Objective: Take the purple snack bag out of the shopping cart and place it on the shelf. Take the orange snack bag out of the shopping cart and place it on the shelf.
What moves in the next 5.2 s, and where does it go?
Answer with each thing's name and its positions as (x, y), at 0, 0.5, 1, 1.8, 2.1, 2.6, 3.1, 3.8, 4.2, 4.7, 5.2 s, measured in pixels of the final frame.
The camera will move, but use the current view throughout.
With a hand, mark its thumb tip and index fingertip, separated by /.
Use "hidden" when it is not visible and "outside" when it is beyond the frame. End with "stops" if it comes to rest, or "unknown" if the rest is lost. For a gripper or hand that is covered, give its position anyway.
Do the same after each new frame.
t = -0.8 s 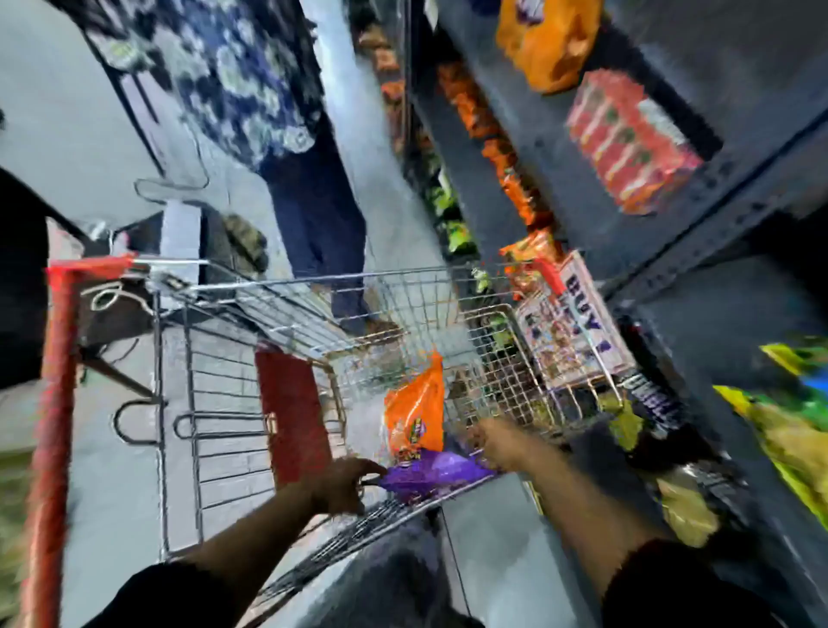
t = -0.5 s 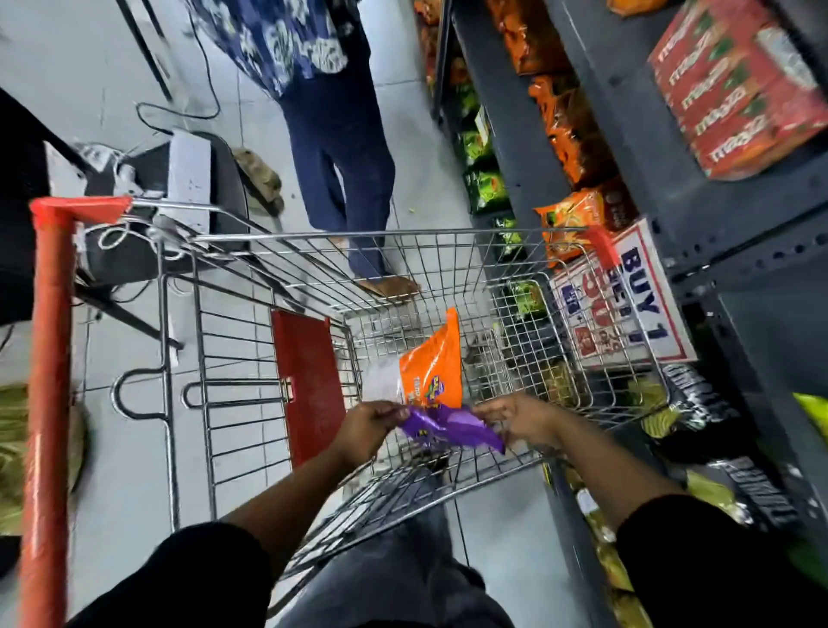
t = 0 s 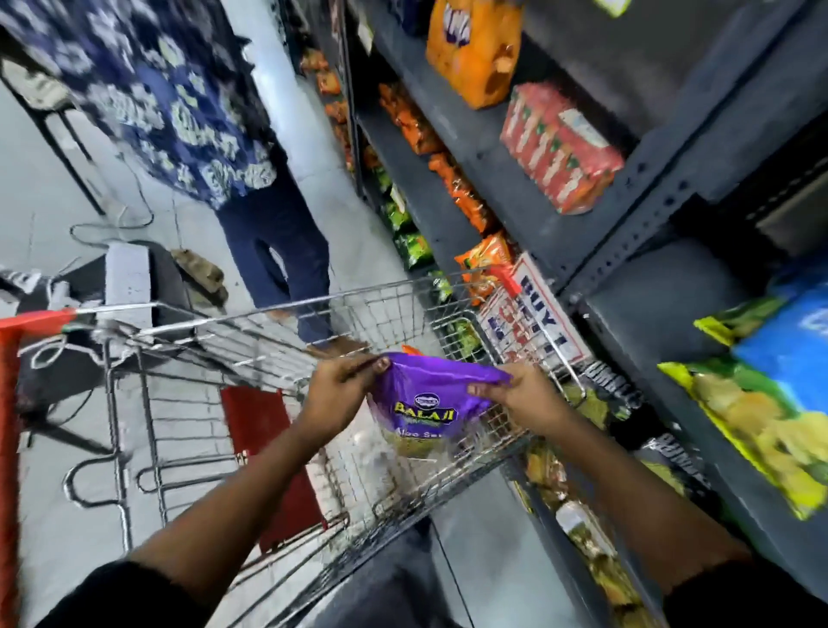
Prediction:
purple Balaji Aloo Sev snack bag: (427, 412) outside hidden hidden hidden hidden hidden hidden hidden hidden hidden
orange Balaji Tikha Mitha Mix snack bag: (375, 453) (375, 453) (375, 453) (375, 453) (375, 453) (375, 453) (375, 453) (396, 399) (400, 418) (581, 350) hidden

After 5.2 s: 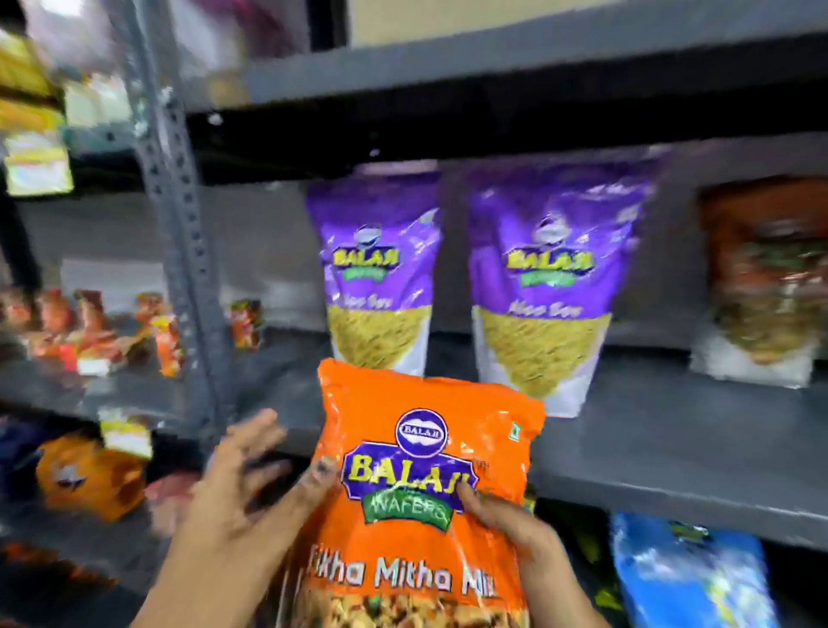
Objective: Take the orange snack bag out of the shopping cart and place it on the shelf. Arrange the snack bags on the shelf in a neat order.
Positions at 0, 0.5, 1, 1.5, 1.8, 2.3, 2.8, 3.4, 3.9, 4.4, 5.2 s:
purple Balaji Aloo Sev snack bag: (546, 291) (546, 291) (546, 291) (546, 291) (546, 291) (546, 291) (546, 291) (547, 307) (584, 306) (595, 302) (595, 302)
orange Balaji Tikha Mitha Mix snack bag: (414, 550) (767, 358) (792, 306) (737, 316) (743, 315) outside outside stops
left hand: (331, 522)/(294, 409) (703, 166)/(700, 158) (735, 182)/(731, 168) (747, 353)/(729, 344) (748, 346)/(707, 326) outside/(793, 338) (627, 355)/(583, 311) (504, 342)/(527, 346) (521, 347)/(547, 351) (331, 343)/(315, 335) (338, 352)/(326, 343)

